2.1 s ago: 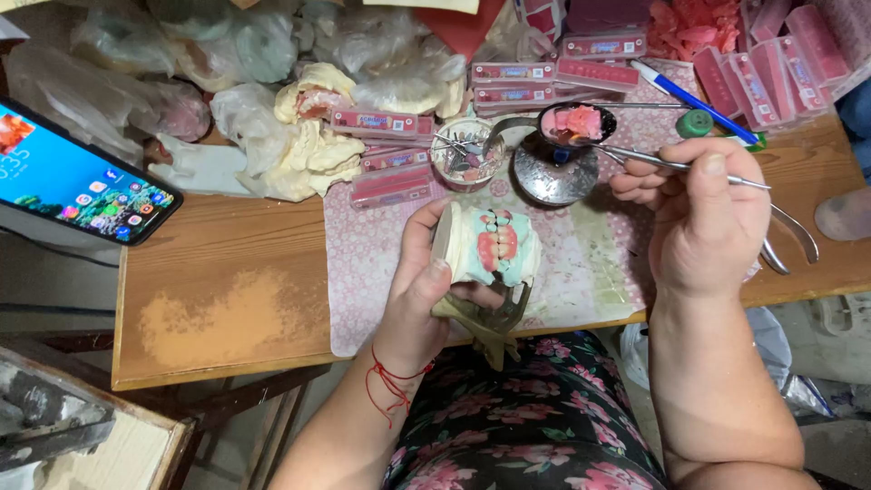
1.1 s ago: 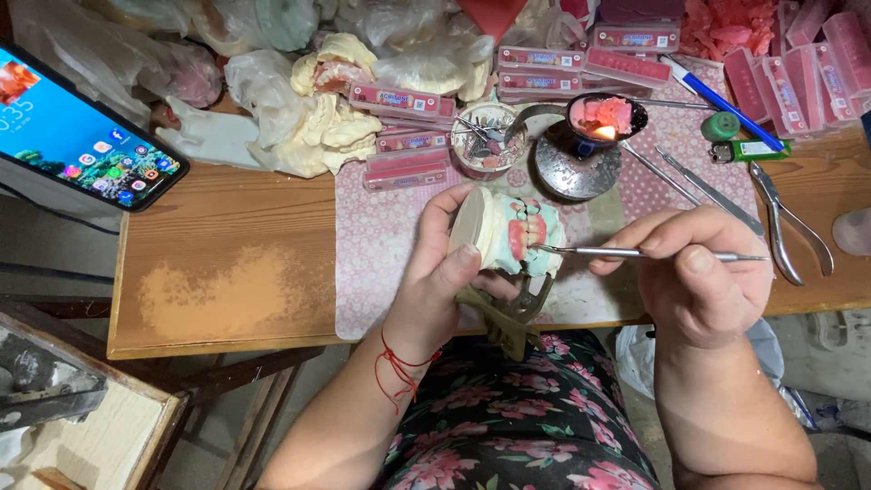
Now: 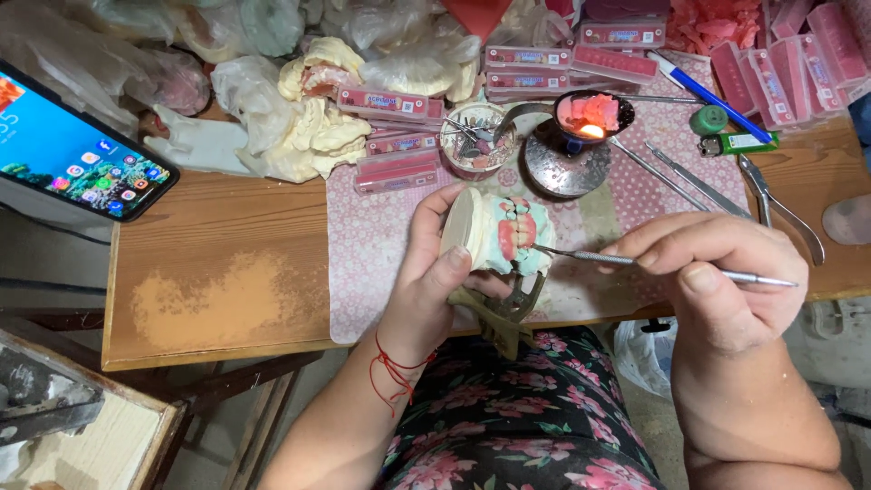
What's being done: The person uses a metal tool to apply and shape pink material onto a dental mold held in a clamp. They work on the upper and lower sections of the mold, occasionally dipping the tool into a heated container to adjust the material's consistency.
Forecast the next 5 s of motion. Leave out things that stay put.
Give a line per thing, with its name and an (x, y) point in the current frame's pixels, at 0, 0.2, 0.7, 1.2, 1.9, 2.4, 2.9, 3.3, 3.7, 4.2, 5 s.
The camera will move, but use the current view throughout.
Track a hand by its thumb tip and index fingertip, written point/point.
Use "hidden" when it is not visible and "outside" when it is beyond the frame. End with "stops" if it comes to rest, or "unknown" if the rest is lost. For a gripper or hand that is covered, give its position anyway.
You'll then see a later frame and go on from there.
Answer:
double-ended metal wax spatula: (663, 265) (672, 250) (642, 238) (629, 221) (655, 244) (652, 243) (676, 230) (713, 162) (696, 255) (660, 261) (664, 255)
right hand: (690, 267)/(651, 263) (699, 254)/(658, 244) (674, 228)/(639, 232) (660, 205)/(627, 211) (691, 232)/(651, 236) (688, 229)/(650, 231) (699, 220)/(661, 222) (706, 147)/(678, 150) (724, 258)/(682, 249) (687, 262)/(655, 254) (690, 259)/(656, 248)

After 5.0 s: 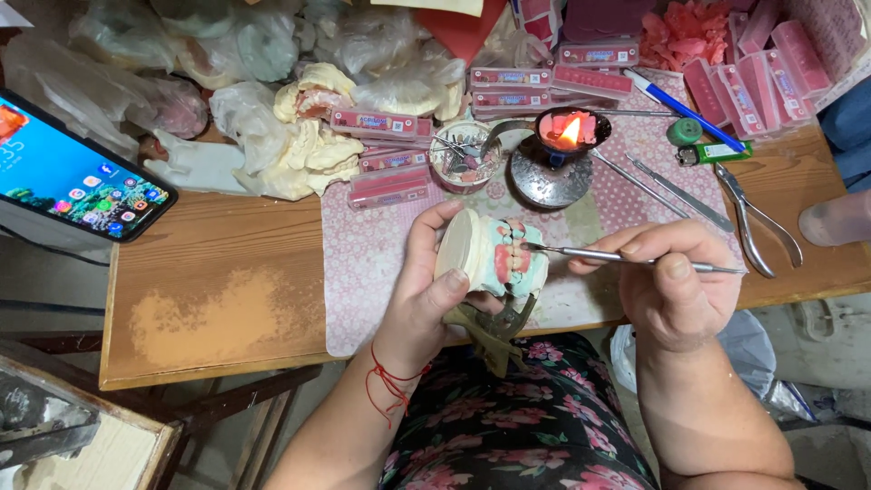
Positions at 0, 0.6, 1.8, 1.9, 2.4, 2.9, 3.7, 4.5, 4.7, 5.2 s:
dental mold in a metal articulator clamp: (493, 263) (497, 261) (490, 261) (490, 262) (488, 260) (487, 260) (426, 277) (461, 319) (467, 320) (477, 336)
double-ended metal wax spatula: (633, 259) (700, 178) (673, 243) (681, 243) (655, 232) (645, 236) (646, 251) stops
round metal alcohol burner: (551, 173) (551, 173) (553, 202) stops
left hand: (465, 276)/(461, 211) (465, 277)/(462, 210) (445, 270)/(454, 209) (444, 272)/(452, 208) (449, 279)/(450, 214) (450, 280)/(449, 212) (455, 325)/(345, 289) (477, 367)/(376, 300) (488, 375)/(382, 303) (504, 379)/(384, 336)
right hand: (666, 264)/(634, 254) (707, 171)/(685, 167) (630, 249)/(636, 226) (615, 274)/(639, 207) (673, 237)/(642, 242) (667, 241)/(644, 230) (487, 419)/(484, 263) (469, 403)/(523, 259) (481, 401)/(527, 252) (512, 421)/(522, 262)

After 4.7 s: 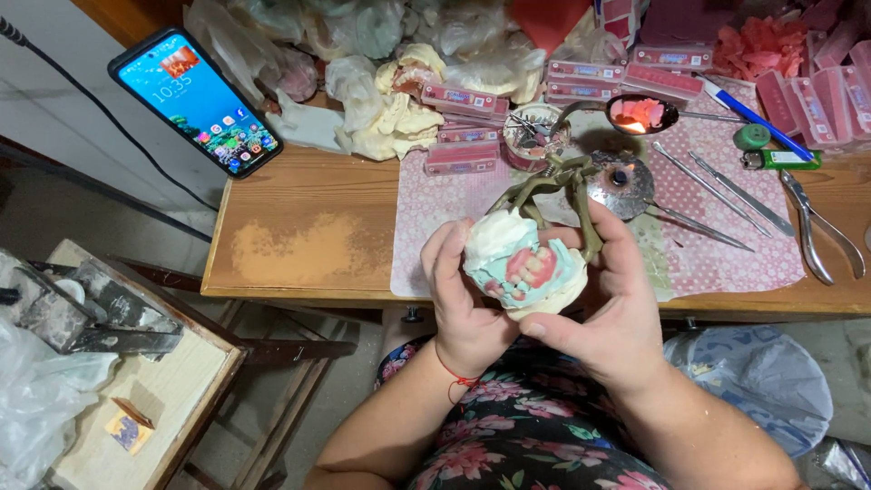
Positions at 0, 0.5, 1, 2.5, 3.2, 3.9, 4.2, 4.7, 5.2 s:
dental mold in a metal articulator clamp: (527, 256) (536, 264) (459, 228) (547, 223) stops
double-ended metal wax spatula: (695, 226) (695, 226) (702, 227) (725, 165) (687, 212) (676, 226) (669, 243) (705, 180) (708, 179)
left hand: (539, 307)/(455, 231) (555, 307)/(463, 241) (448, 259)/(435, 205) (529, 243)/(522, 181) (530, 257)/(518, 185) stops
right hand: (531, 327)/(588, 207) (560, 336)/(581, 217) (702, 240)/(702, 240) (754, 163)/(722, 169) (705, 223)/(688, 215) (692, 245)/(674, 234) (683, 263)/(663, 255) (725, 172)/(695, 177) (723, 174)/(693, 176)

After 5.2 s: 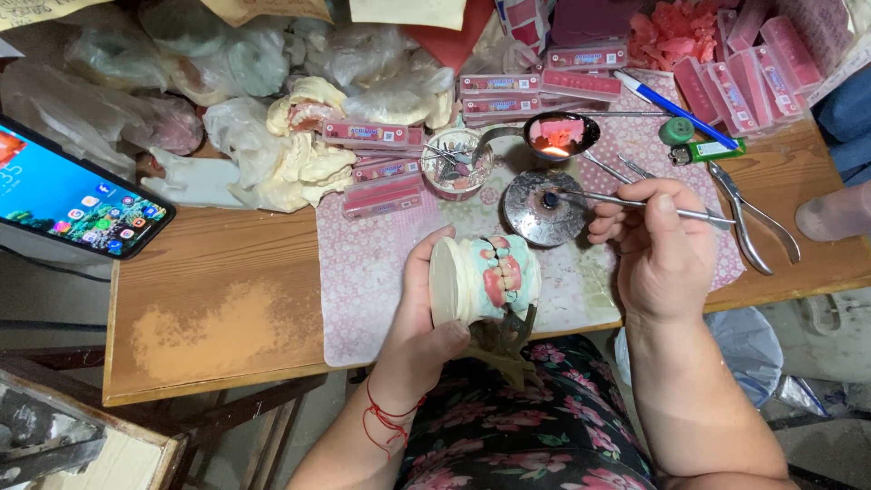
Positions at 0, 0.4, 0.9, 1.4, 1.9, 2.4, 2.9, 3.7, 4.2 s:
double-ended metal wax spatula: (645, 206) (650, 206) (647, 208) (629, 284) (622, 292) (625, 302) (616, 322) (603, 338) (619, 293)
right hand: (659, 195)/(629, 193) (659, 195)/(632, 194) (659, 195)/(630, 195) (641, 294)/(613, 280) (635, 306)/(605, 291) (636, 314)/(603, 299) (624, 338)/(596, 317) (604, 363)/(585, 326) (645, 308)/(606, 284)

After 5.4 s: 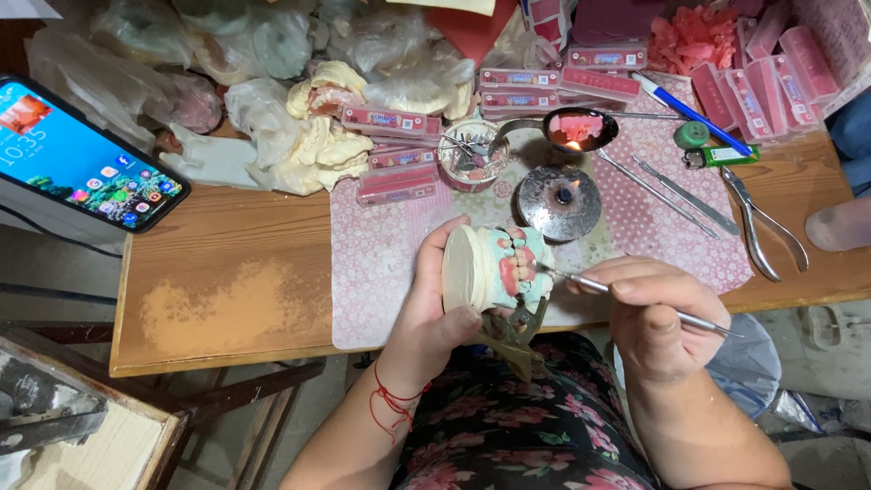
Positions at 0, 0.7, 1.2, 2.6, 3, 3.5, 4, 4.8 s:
dental mold in a metal articulator clamp: (497, 274) (497, 274) (495, 274) (479, 356) (456, 326) (452, 317) (489, 303) (507, 300)
double-ended metal wax spatula: (637, 301) (644, 308) (693, 187) (564, 307) (541, 321) (602, 335) (697, 166) (669, 258)
left hand: (470, 315)/(467, 222) (472, 314)/(465, 223) (469, 312)/(466, 225) (495, 374)/(447, 294) (471, 335)/(399, 285) (482, 354)/(394, 272) (520, 354)/(448, 247) (534, 358)/(471, 248)
right hand: (657, 316)/(619, 296) (656, 314)/(626, 304) (698, 182)/(679, 172) (517, 403)/(565, 351) (487, 419)/(532, 337) (558, 312)/(536, 288) (695, 154)/(681, 153) (701, 246)/(666, 247)

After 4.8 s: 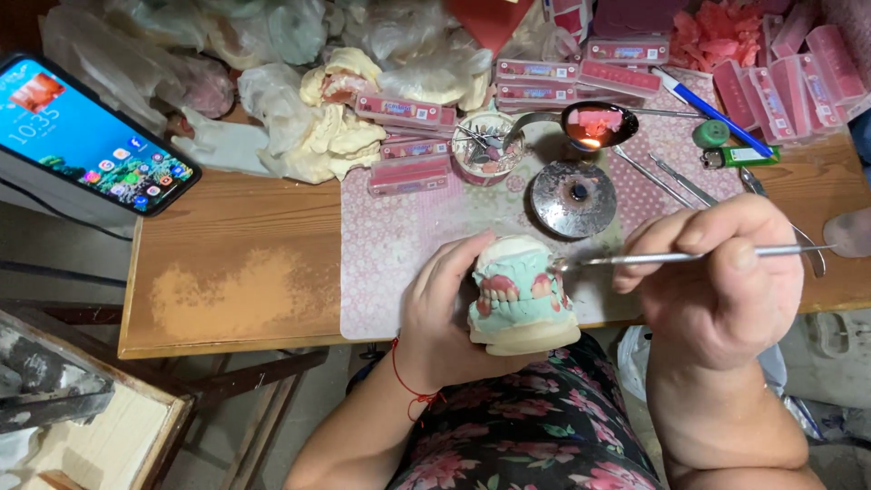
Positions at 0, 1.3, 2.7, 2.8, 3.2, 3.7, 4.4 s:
double-ended metal wax spatula: (691, 256) (690, 294) (700, 314) (697, 313) (691, 283) (676, 268) (718, 151)
right hand: (727, 245)/(688, 245) (683, 298)/(673, 276) (672, 315)/(664, 317) (658, 313)/(649, 319) (700, 282)/(661, 271) (689, 258)/(647, 262) (731, 127)/(693, 136)

